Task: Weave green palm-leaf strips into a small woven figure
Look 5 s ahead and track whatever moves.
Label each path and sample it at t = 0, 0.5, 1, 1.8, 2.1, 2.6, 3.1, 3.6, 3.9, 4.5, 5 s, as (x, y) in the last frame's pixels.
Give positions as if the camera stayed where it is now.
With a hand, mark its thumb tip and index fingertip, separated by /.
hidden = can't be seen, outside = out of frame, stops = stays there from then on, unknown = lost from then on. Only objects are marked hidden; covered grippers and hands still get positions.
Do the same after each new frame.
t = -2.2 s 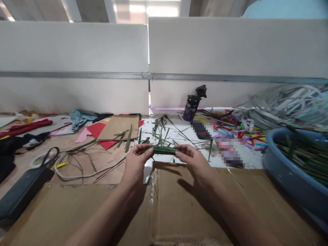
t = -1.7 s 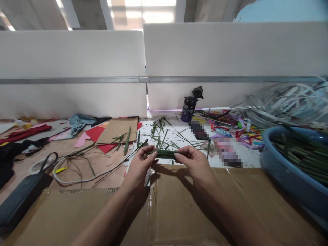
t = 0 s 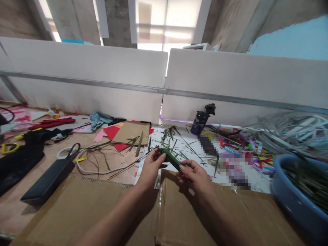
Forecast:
green woven palm-leaf figure: (171, 159) (174, 169) (171, 173) (174, 172) (174, 173) (173, 175) stops
left hand: (170, 153)/(165, 153) (172, 159)/(170, 154) (175, 162)/(176, 157) (180, 168)/(181, 164) (180, 169)/(180, 164) stops
right hand: (179, 165)/(182, 165) (174, 159)/(171, 155) (176, 158)/(175, 155) (178, 155)/(183, 161) (179, 155)/(181, 159) (181, 158)/(181, 161) (180, 159)/(180, 161) (181, 159)/(180, 161) (179, 159)/(178, 161) (180, 158)/(181, 162) (183, 158)/(184, 163)

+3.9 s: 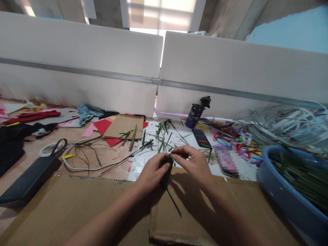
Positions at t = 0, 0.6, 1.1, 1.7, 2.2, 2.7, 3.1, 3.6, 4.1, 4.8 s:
left hand: (172, 164)/(175, 161) (174, 164)/(175, 160) (173, 165)/(174, 160) (171, 165)/(174, 164) (170, 165)/(174, 161) (173, 166)/(175, 165) (172, 164)/(173, 160) (174, 164)/(173, 154) stops
right hand: (173, 154)/(173, 155) (174, 153)/(175, 156) (177, 153)/(178, 157) (174, 156)/(177, 160) (176, 154)/(175, 156) (173, 155)/(174, 158) (174, 152)/(174, 154) (174, 150)/(178, 154) (175, 151)/(175, 146) (179, 144)/(178, 145)

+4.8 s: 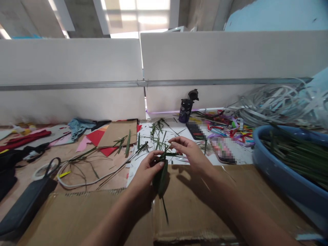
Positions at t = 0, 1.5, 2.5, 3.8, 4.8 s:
green woven palm-leaf figure: (162, 176) (163, 174) (161, 157) stops
left hand: (168, 162)/(165, 154) (168, 163)/(163, 156) (157, 152)/(152, 154) (155, 152)/(151, 155) (157, 154)/(154, 156)
right hand: (170, 144)/(170, 144) (164, 151)/(170, 154) (164, 159)/(164, 158) (164, 157)/(160, 155) (167, 157)/(162, 157)

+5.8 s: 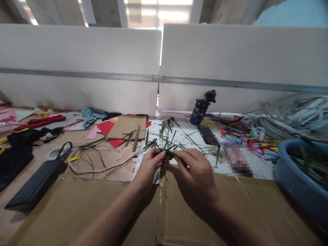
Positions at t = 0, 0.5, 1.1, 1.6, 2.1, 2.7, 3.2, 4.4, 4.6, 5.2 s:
green woven palm-leaf figure: (171, 154) (170, 155) (170, 155) (169, 154) (171, 156) (171, 156) (170, 157) (175, 166) stops
left hand: (168, 151)/(164, 153) (168, 151)/(165, 154) (167, 150)/(163, 154) (166, 150)/(162, 154) (165, 149)/(161, 153) (167, 151)/(161, 155) (167, 152)/(162, 157) (173, 155)/(165, 162) stops
right hand: (177, 158)/(171, 155) (176, 158)/(171, 158) (176, 158)/(170, 157) (175, 156)/(168, 156) (177, 154)/(173, 156) (176, 157)/(170, 156) (174, 158)/(170, 161) (174, 161)/(171, 162) (174, 162)/(171, 162) (180, 155)/(171, 157)

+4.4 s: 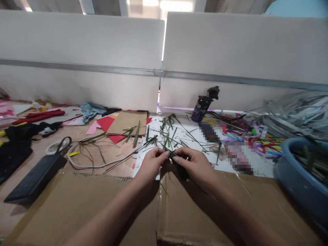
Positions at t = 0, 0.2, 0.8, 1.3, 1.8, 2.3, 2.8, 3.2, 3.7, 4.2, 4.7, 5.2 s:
right hand: (174, 157)/(172, 159) (175, 158)/(172, 158) (181, 151)/(172, 154) (175, 157)/(178, 159) (175, 158)/(178, 160) (177, 159)/(179, 161) (177, 158)/(176, 160) (176, 157)/(173, 158) (176, 158)/(175, 161) (177, 155)/(173, 162) (177, 155)/(176, 157) (176, 156)/(177, 162)

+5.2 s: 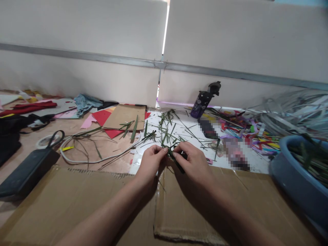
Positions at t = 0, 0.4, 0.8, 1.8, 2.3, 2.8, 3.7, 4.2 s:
green woven palm-leaf figure: (174, 158) (175, 160) (174, 160) (174, 159) (175, 159) (176, 159) (172, 150) (173, 150)
right hand: (176, 153)/(176, 158) (175, 153)/(176, 159) (176, 154)/(175, 162) (175, 154)/(174, 162) (174, 152)/(174, 154) (173, 152)/(176, 149) (175, 151)/(170, 148) (176, 150)/(172, 145)

